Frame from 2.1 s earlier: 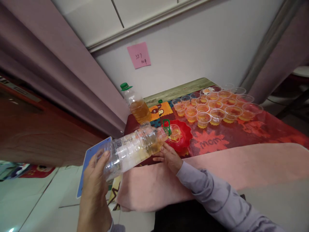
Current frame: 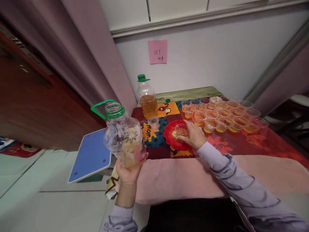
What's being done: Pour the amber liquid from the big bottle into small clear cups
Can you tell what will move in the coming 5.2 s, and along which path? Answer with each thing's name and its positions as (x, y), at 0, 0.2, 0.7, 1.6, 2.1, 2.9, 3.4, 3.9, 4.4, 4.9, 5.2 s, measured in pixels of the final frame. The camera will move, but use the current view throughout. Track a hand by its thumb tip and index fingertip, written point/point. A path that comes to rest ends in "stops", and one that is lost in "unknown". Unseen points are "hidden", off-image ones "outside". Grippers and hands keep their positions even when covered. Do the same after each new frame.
large clear bottle with green handle, uncapped: (125, 139) (124, 137) (123, 136) (126, 137) (128, 137) (130, 137) (130, 137) (136, 142) (142, 147) (143, 145) (144, 143)
small clear plastic cup: (181, 132) (181, 131) (206, 135) (223, 135) (232, 135) stops
small clear plastic cup: (154, 122) (154, 122) (154, 122) (154, 122) (155, 123) (157, 114) (179, 130) (180, 132) stops
right hand: (177, 135)/(183, 120) (178, 134)/(182, 122) (200, 138)/(206, 127) (216, 128)/(221, 119) (157, 126)/(154, 123) (158, 118)/(158, 119) (180, 133)/(180, 135) (181, 132)/(181, 126) (172, 147)/(169, 136) (169, 151)/(166, 137) (170, 150)/(166, 135)

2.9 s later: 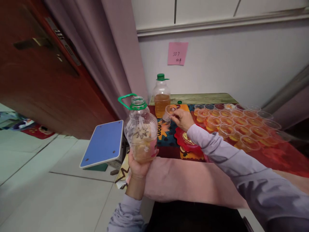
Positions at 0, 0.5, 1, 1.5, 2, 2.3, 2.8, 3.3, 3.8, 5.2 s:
large clear bottle with green handle, uncapped: (141, 131) (142, 132) (147, 137) (153, 143) (156, 140) (158, 139) (158, 137) stops
small clear plastic cup: (170, 113) (189, 132) (192, 133) stops
right hand: (171, 117)/(171, 118) (191, 135)/(191, 137) (195, 132)/(195, 127) (186, 146)/(181, 135) (182, 150)/(178, 136) (183, 149)/(178, 135) (184, 148)/(176, 136) (183, 147)/(176, 135) stops

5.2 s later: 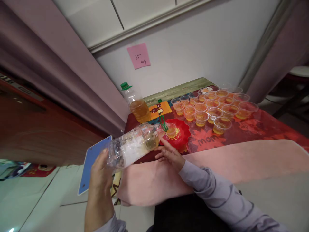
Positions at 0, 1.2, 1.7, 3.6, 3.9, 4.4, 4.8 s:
large clear bottle with green handle, uncapped: (135, 145) (122, 144) (119, 144) hidden (133, 146) (129, 152) (130, 151)
small clear plastic cup: (171, 131) (172, 129) (208, 129) stops
small clear plastic cup: (144, 129) (144, 129) (144, 129) (171, 132) stops
left hand: (109, 150)/(110, 150) (119, 161)/(130, 146) (118, 159)/(129, 147) unknown
right hand: (160, 151)/(158, 136) (169, 132)/(171, 119) (201, 131)/(205, 120) (170, 137)/(173, 123) (170, 140)/(176, 124) (163, 162)/(163, 141) (162, 164)/(163, 142)

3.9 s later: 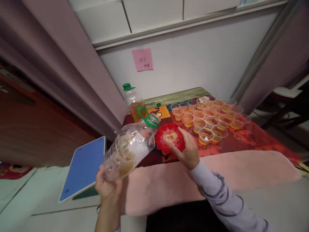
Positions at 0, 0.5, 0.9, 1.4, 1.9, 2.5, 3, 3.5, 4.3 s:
large clear bottle with green handle, uncapped: (129, 150) (126, 155) (127, 154) (125, 151) (125, 150) (125, 147) (123, 146) (122, 143) (124, 138)
left hand: (103, 164)/(110, 156) (103, 159)/(99, 155) (107, 156)/(98, 151) (105, 153)/(93, 148) (104, 150)/(88, 144) (102, 147)/(86, 141) (102, 145)/(82, 137) (103, 143)/(79, 133) (106, 133)/(79, 120)
right hand: (169, 145)/(176, 129) (161, 168)/(162, 145) (160, 170)/(161, 146) (161, 169)/(162, 147) (162, 167)/(163, 146) stops

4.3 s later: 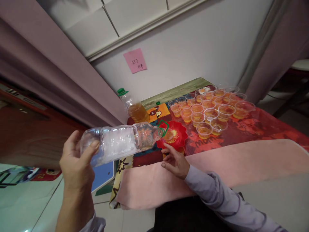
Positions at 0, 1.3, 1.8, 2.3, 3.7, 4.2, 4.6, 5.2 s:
large clear bottle with green handle, uncapped: (121, 142) (121, 147) (124, 155) (102, 182) (125, 130) (123, 128) (125, 128) (127, 126)
small clear plastic cup: (169, 136) (169, 136) (169, 136) (169, 136) (168, 136) (174, 134) (206, 144) (217, 141)
left hand: (100, 141)/(78, 131) (102, 164)/(115, 159) (128, 170)/(133, 160) (152, 178)/(120, 174) (151, 142)/(127, 141) (151, 141)/(125, 139) stops
right hand: (161, 165)/(163, 145) (158, 165)/(157, 149) unknown

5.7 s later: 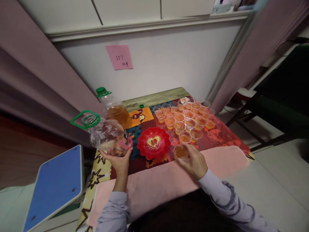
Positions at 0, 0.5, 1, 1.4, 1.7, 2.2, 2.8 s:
left hand: (133, 148)/(101, 148) (132, 148)/(101, 148) (130, 151)/(100, 153) (120, 166)/(105, 167) (140, 161)/(137, 153) (149, 156)/(133, 135) (138, 144)/(126, 117)
right hand: (178, 156)/(181, 144) (173, 153)/(177, 141) (178, 157)/(182, 143) (183, 159)/(185, 149) (177, 156)/(175, 140) (175, 147)/(187, 127) (174, 127)/(173, 103)

